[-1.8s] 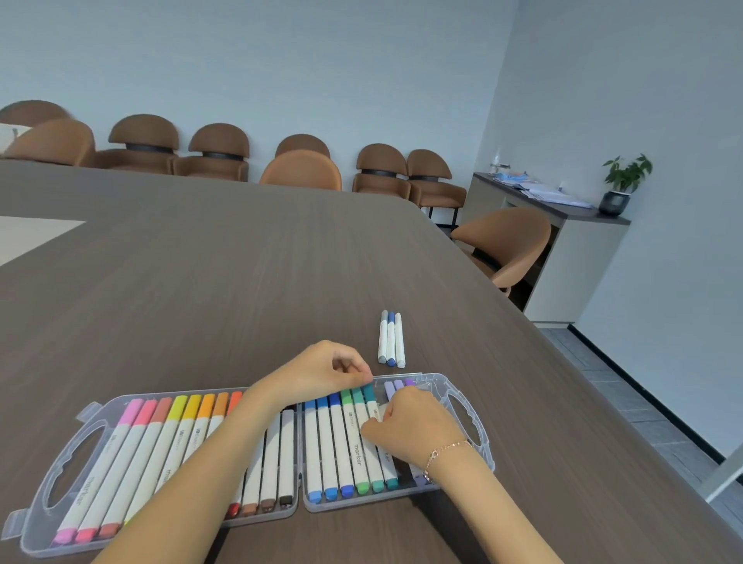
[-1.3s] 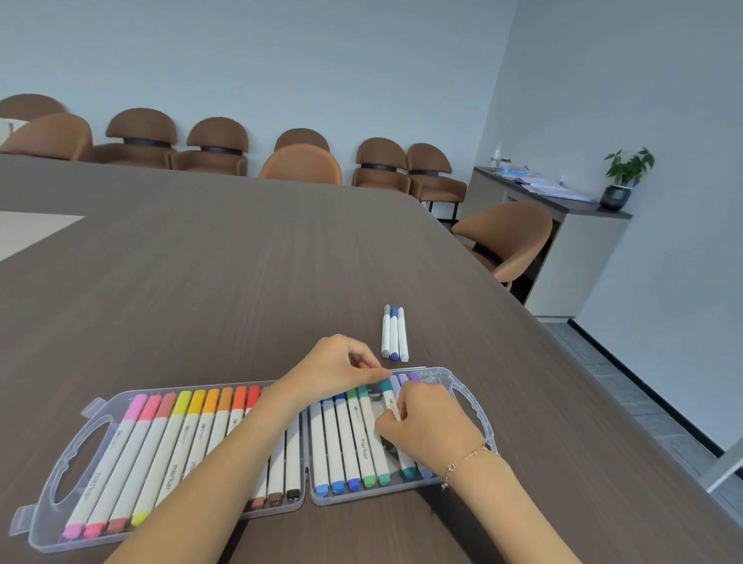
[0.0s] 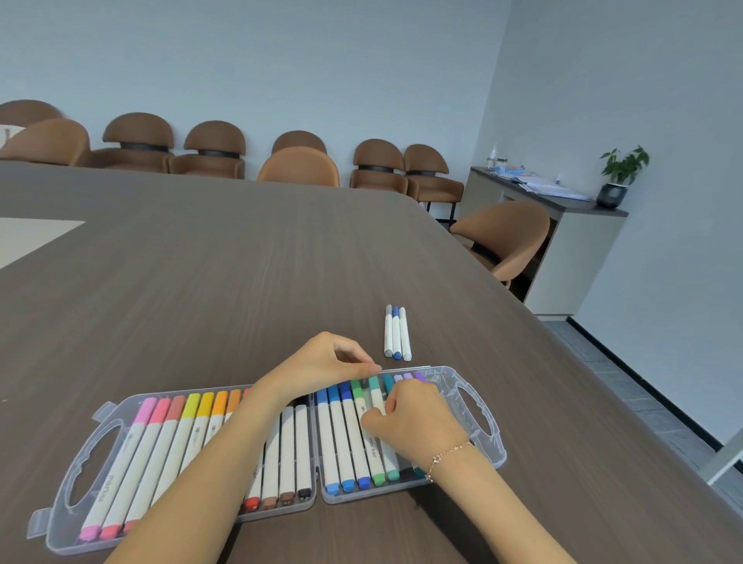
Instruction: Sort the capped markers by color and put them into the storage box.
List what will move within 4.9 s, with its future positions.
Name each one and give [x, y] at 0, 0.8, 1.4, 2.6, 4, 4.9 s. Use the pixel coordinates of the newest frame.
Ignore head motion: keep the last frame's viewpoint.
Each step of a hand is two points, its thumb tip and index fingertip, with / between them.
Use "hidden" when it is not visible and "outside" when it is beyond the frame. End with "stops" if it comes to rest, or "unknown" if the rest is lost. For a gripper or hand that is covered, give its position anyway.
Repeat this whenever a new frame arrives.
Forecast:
dark blue-capped marker: [397, 331] [397, 331] [397, 331] [397, 332] [367, 430] [367, 432]
left hand: [380, 368]/[380, 368] [382, 367]/[380, 366] [369, 371]/[370, 372] [377, 368]/[372, 368] [372, 394]/[366, 376] [356, 308]/[357, 318]
right hand: [367, 405]/[390, 416] [367, 405]/[386, 417] [358, 406]/[381, 418] [397, 318]/[402, 317] [353, 405]/[350, 392] [403, 320]/[420, 335]

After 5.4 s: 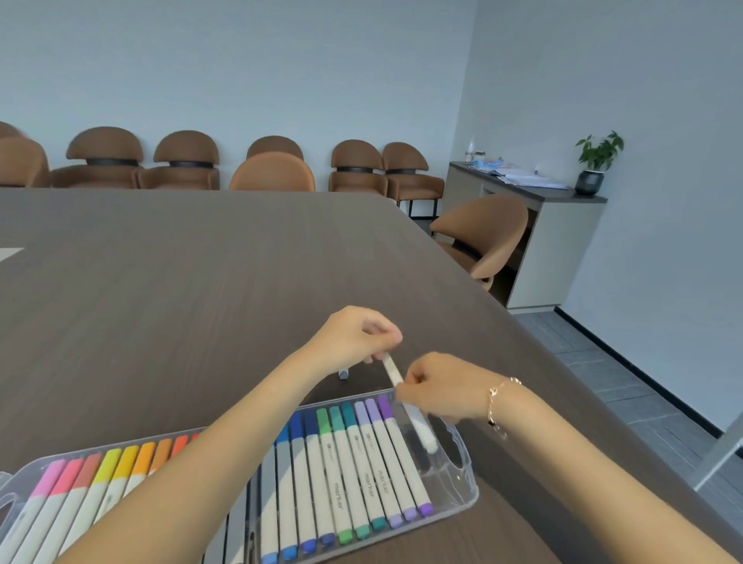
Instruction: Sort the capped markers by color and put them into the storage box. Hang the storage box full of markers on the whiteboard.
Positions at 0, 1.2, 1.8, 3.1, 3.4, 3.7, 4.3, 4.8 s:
clear plastic marker case: [253, 494] [253, 494] [253, 494] [253, 494] [253, 494] [253, 494] [225, 489] [227, 430]
off-white-capped marker: [409, 402] [416, 451] [416, 451] [416, 451] [416, 451] [416, 451] hidden hidden
gray-capped marker: [342, 369] [342, 369] [432, 412] [430, 448] [429, 445] [429, 445] hidden hidden
left hand: [399, 330]/[402, 331] [286, 308]/[301, 318] [420, 352]/[413, 356] [426, 396]/[417, 392] [311, 372]/[323, 361] outside outside [151, 311]/[209, 266]
right hand: [391, 386]/[412, 403] [322, 332]/[343, 346] [411, 387]/[431, 414] [418, 437]/[454, 459] [453, 415]/[454, 444] [450, 441]/[443, 472] [391, 382]/[383, 334] [182, 374]/[226, 302]

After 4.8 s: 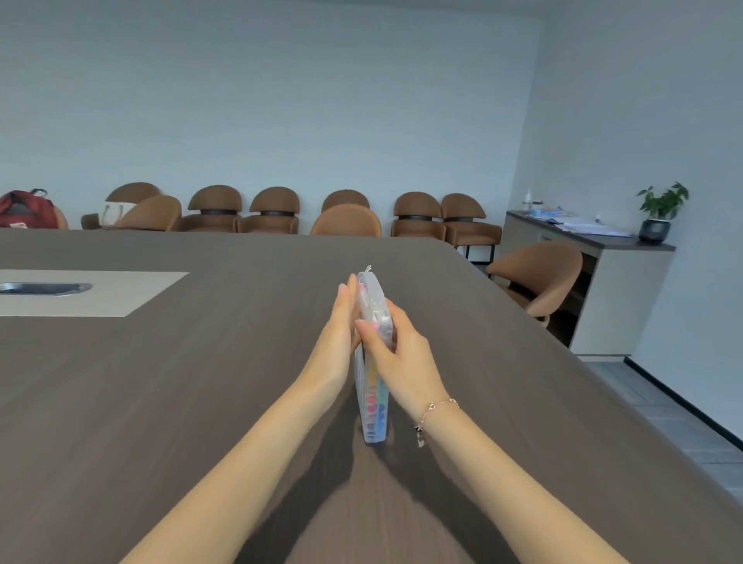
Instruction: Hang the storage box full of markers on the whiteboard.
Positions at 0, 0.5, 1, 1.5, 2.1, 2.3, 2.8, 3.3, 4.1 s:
clear plastic marker case: [373, 356] [363, 360] [368, 354] [369, 351] [648, 343] outside hidden outside outside
left hand: [355, 285]/[369, 271] [331, 280]/[343, 297] [340, 291]/[338, 301] [341, 298]/[347, 301] [590, 338]/[583, 313] outside outside outside outside
right hand: [359, 320]/[372, 291] [393, 312]/[376, 305] [408, 292]/[390, 301] [404, 294]/[394, 307] [728, 405]/[742, 378] outside unknown

